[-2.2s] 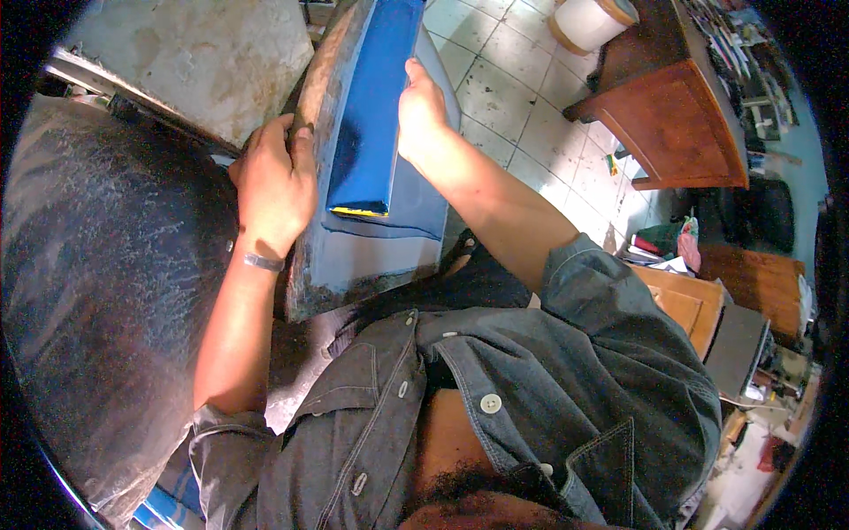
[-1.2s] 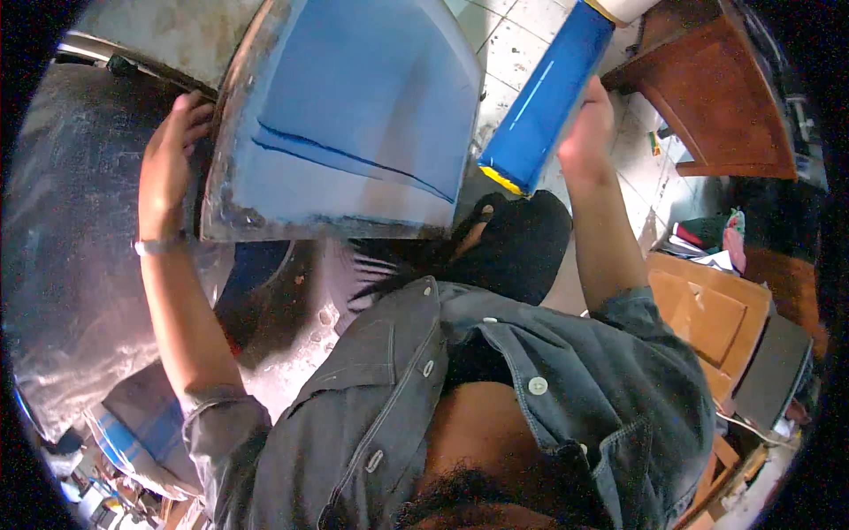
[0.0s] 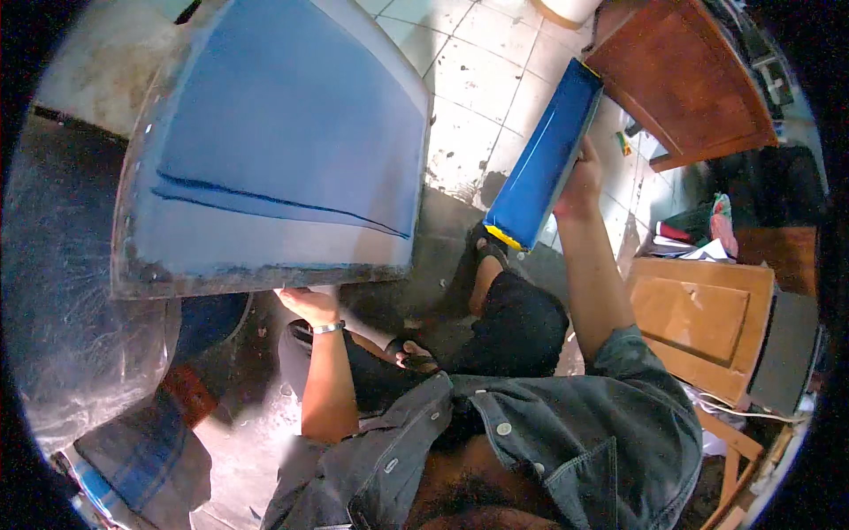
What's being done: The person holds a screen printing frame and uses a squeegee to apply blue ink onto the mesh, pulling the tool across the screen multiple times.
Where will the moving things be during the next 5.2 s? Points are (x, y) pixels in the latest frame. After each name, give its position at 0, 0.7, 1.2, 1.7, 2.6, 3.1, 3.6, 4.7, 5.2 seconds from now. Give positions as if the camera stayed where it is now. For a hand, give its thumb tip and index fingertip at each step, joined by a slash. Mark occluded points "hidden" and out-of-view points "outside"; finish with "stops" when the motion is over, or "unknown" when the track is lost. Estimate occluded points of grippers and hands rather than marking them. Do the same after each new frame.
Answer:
wooden screen printing frame with blue mesh: (285, 146) (274, 171) (277, 162) (318, 111) (344, 132) (362, 122) (345, 137) (334, 143) (335, 157)
blue scoop coater squeegee with yellow ends: (547, 156) (523, 151) (515, 154) (518, 157) (508, 168) (506, 173) (483, 167) (477, 132) (444, 142)
left hand: (275, 287)/(272, 260) (241, 304)/(254, 265) (236, 313)/(245, 269) (224, 212)/(208, 184) outside outside (252, 39)/(252, 64) (278, 63)/(272, 55) (260, 75)/(259, 69)
right hand: (578, 131)/(552, 118) (554, 132)/(533, 124) (542, 136)/(522, 129) (544, 143)/(522, 135) (530, 156)/(509, 151) (530, 164)/(509, 159) (508, 148)/(488, 148) (508, 100)/(478, 103) (468, 104)/(437, 110)

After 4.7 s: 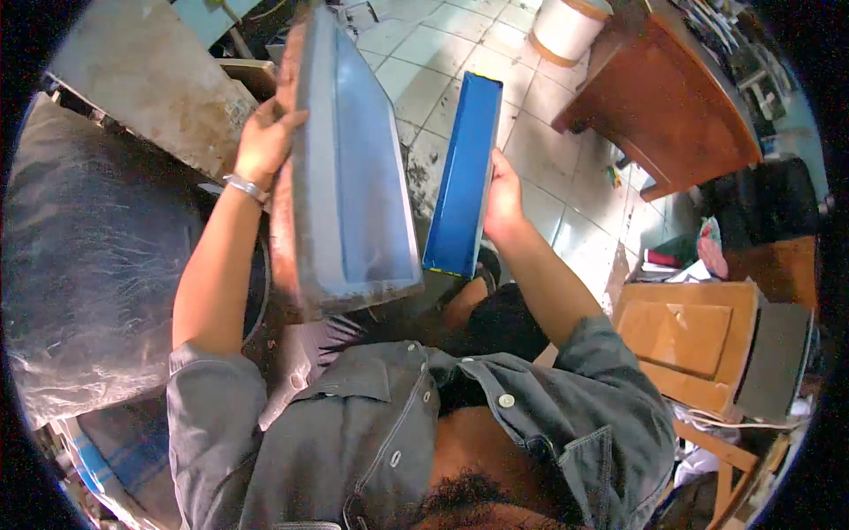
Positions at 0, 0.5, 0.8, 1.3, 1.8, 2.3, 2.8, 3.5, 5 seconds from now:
wooden screen printing frame with blue mesh: (345, 179) (346, 191) (341, 204) (330, 215) (332, 215) (331, 216) (329, 217) stops
blue scoop coater squeegee with yellow ends: (464, 172) (437, 180) (402, 187) (374, 200) (371, 195) (370, 197) (369, 199) (363, 197) (353, 191)
right hand: (490, 144)/(465, 147) (457, 147)/(431, 152) (422, 150)/(398, 158) (393, 152)/(374, 159) (386, 148)/(370, 153) (385, 149)/(372, 155) (383, 151)/(368, 158) (379, 149)/(373, 151) (365, 135)/(364, 155)

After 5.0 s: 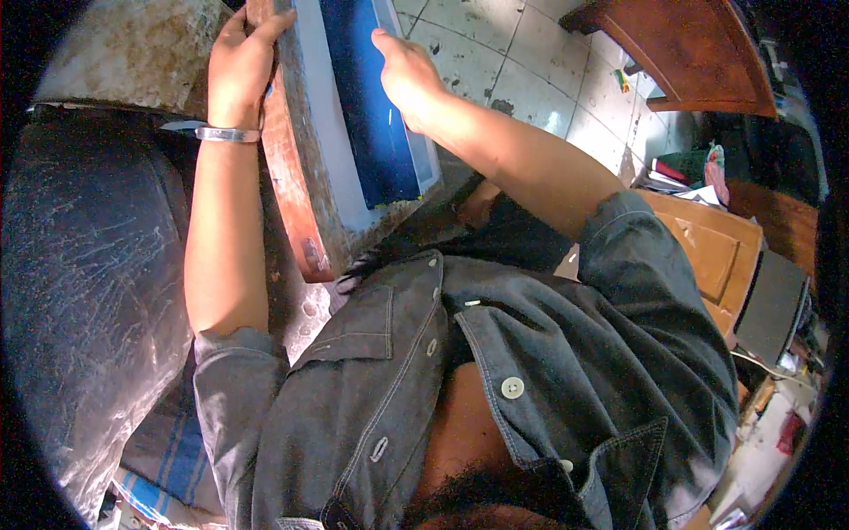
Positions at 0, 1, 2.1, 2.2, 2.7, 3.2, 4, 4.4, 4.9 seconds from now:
wooden screen printing frame with blue mesh: (332, 126) (327, 147) (341, 118) (343, 116) (351, 103) (342, 89) (350, 77) (342, 77) (342, 76)
blue scoop coater squeegee with yellow ends: (366, 93) (351, 94) (332, 78) (330, 77) (331, 74) (375, 10) outside stops
left hand: (288, 7)/outside outside unknown
right hand: (381, 26)/(375, 49) (368, 8)/(356, 48) (358, 16)/(332, 36) (356, 17)/(333, 35) (356, 16)/(328, 33) outside outside outside outside

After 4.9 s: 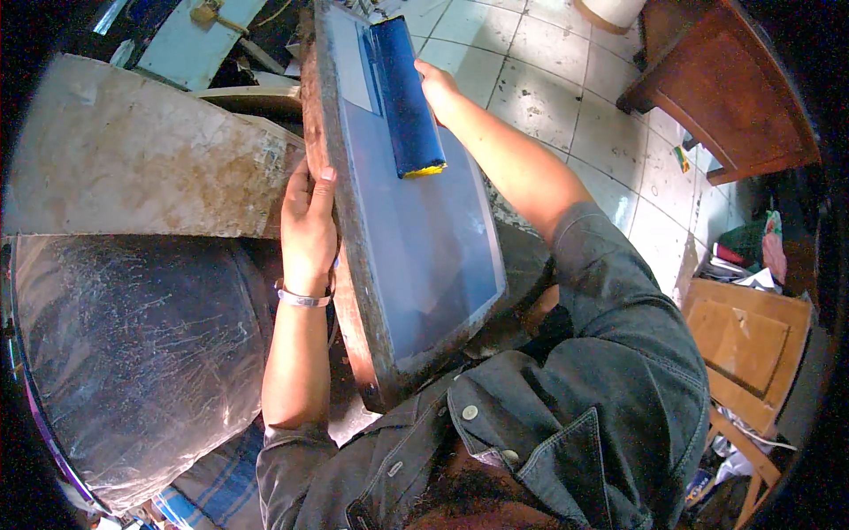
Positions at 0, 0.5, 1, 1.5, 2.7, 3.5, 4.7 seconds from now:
blue scoop coater squeegee with yellow ends: (406, 97) (407, 95) (401, 92) (401, 88) (394, 79) (381, 76) (374, 76)
left hand: (328, 164)/(325, 151) (340, 165)/(326, 146) stops
right hand: (415, 54)/(397, 66) (413, 55)/(400, 68) (408, 52)/(404, 67) (404, 45)/(397, 64) (392, 32)/(386, 51) (383, 28)/(376, 45) (381, 28)/(368, 40)

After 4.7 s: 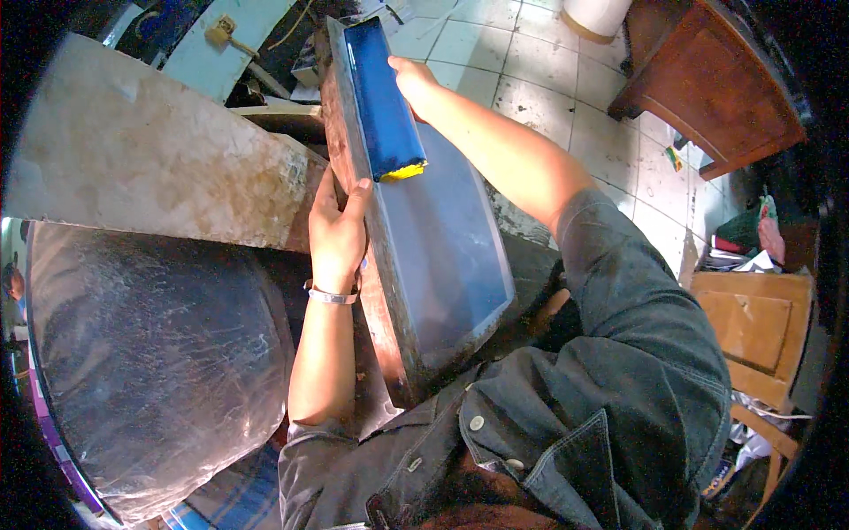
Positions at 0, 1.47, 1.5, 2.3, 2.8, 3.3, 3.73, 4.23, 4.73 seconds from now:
wooden screen printing frame with blue mesh: (418, 219) (437, 216) (428, 213) (419, 226) (431, 222) (426, 215) (429, 220) (414, 234) (427, 223)
blue scoop coater squeegee with yellow ends: (382, 98) (605, 178) (602, 179) (612, 191) (546, 161) (480, 143) (489, 157) (544, 174) (556, 176)
left hand: (364, 178)/(343, 159) (334, 226)/(329, 231) (330, 228)/(321, 229) (350, 321)/(346, 290) (327, 252)/(308, 234) (337, 230)/(333, 221) (324, 298)/(338, 270) (374, 415)/(340, 377) (368, 403)/(331, 358)
right hand: (388, 52)/(375, 65) (627, 153)/(605, 151) (628, 155)/(606, 152) (640, 167)/(613, 160) (565, 125)/(539, 130) (495, 101)/(471, 109) (503, 120)/(481, 125) (560, 146)/(541, 149) (575, 151)/(555, 151)

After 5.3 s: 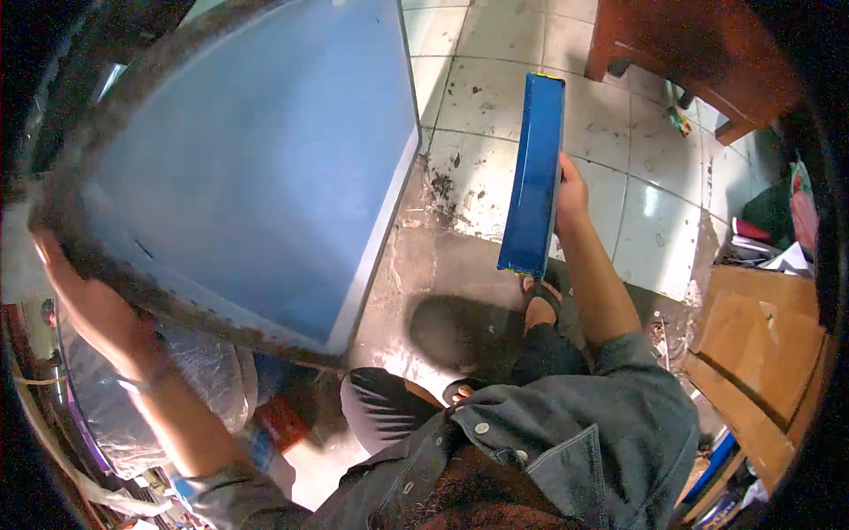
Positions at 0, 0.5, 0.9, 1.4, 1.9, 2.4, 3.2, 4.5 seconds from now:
wooden screen printing frame with blue mesh: (259, 172) (309, 127) (310, 151) (350, 126) (341, 142) (324, 165) (327, 182) (352, 107)
blue scoop coater squeegee with yellow ends: (535, 175) (572, 189) (581, 191) (571, 189) (563, 174) (573, 179) (563, 179) (564, 183)
right hand: (564, 148)/(538, 148) (601, 167)/(578, 160) (611, 176)/(589, 168) (601, 172)/(573, 165) (599, 166)/(574, 161) (588, 166)/(574, 155) (587, 156)/(567, 150) (591, 165)/(568, 161)

